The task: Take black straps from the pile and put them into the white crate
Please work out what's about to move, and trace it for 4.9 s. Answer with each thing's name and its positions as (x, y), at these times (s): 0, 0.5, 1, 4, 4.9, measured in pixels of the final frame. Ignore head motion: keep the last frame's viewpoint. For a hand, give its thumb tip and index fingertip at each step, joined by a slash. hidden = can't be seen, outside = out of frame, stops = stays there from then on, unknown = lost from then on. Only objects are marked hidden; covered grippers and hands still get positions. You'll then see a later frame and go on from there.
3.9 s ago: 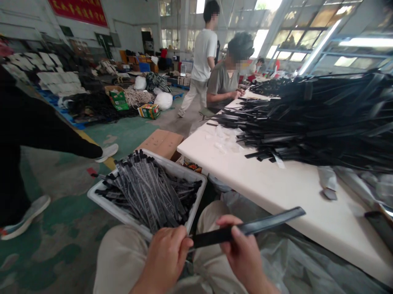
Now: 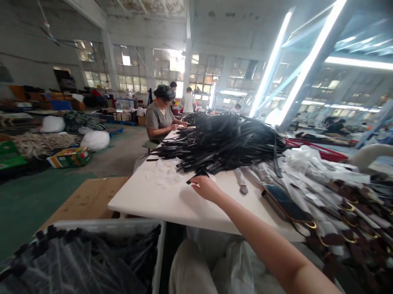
right hand: (191, 184)/(192, 181) (208, 179)/(206, 180) outside unknown

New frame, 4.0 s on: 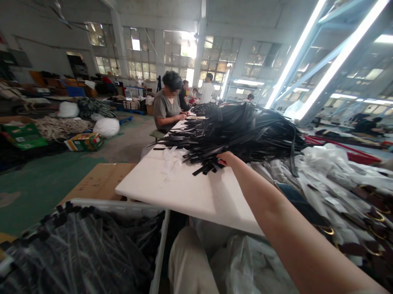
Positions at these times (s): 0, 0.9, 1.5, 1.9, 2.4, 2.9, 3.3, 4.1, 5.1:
black strap: hidden (190, 202) (179, 227) (192, 247) outside outside outside outside outside

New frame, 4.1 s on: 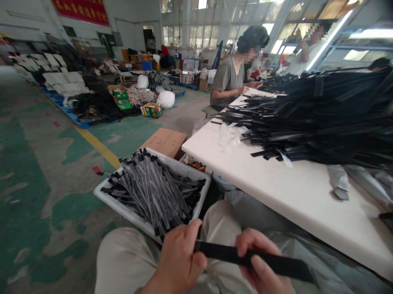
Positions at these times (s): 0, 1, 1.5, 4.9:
black strap: (206, 248) (217, 215) (207, 193) hidden
left hand: (211, 261)/(207, 225) (213, 236)/(218, 189) (205, 218)/(212, 176) unknown
right hand: (240, 252)/(233, 258) (206, 208)/(214, 229) (193, 201)/(198, 210) (247, 176)/(243, 174)

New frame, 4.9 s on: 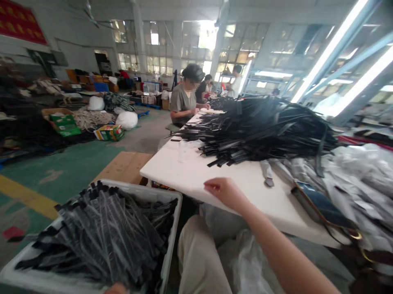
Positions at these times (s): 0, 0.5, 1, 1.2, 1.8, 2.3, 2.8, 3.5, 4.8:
black strap: hidden hidden (217, 197) (208, 212) (205, 219) (205, 228) (179, 265) (164, 265) (154, 259)
translucent plastic sleeve: hidden hidden hidden outside outside outside outside outside (147, 261)
right hand: (204, 190)/(202, 189) (232, 155)/(233, 152) (178, 235)/(180, 238) outside outside outside/(173, 288) (180, 267)/(186, 264) (182, 264)/(193, 266) (156, 257)/(165, 264)

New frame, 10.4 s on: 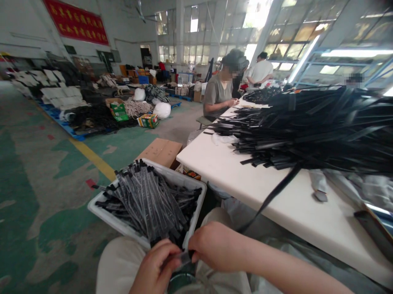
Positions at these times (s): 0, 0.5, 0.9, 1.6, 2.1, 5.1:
black strap: (261, 209) (246, 214) (225, 228) (201, 237) (193, 222) hidden
translucent plastic sleeve: (182, 259) (189, 260) (141, 262) (183, 245) (184, 225) hidden
left hand: (182, 256)/(181, 265) (182, 262)/(188, 268) (177, 241)/(182, 252) (182, 234)/(182, 250) (187, 213)/(184, 230) (139, 227)/(163, 221)
right hand: (192, 259)/(196, 258) (207, 257)/(212, 257) (211, 238)/(215, 244) (220, 231)/(225, 235) (212, 218)/(216, 221) (173, 238)/(165, 233)

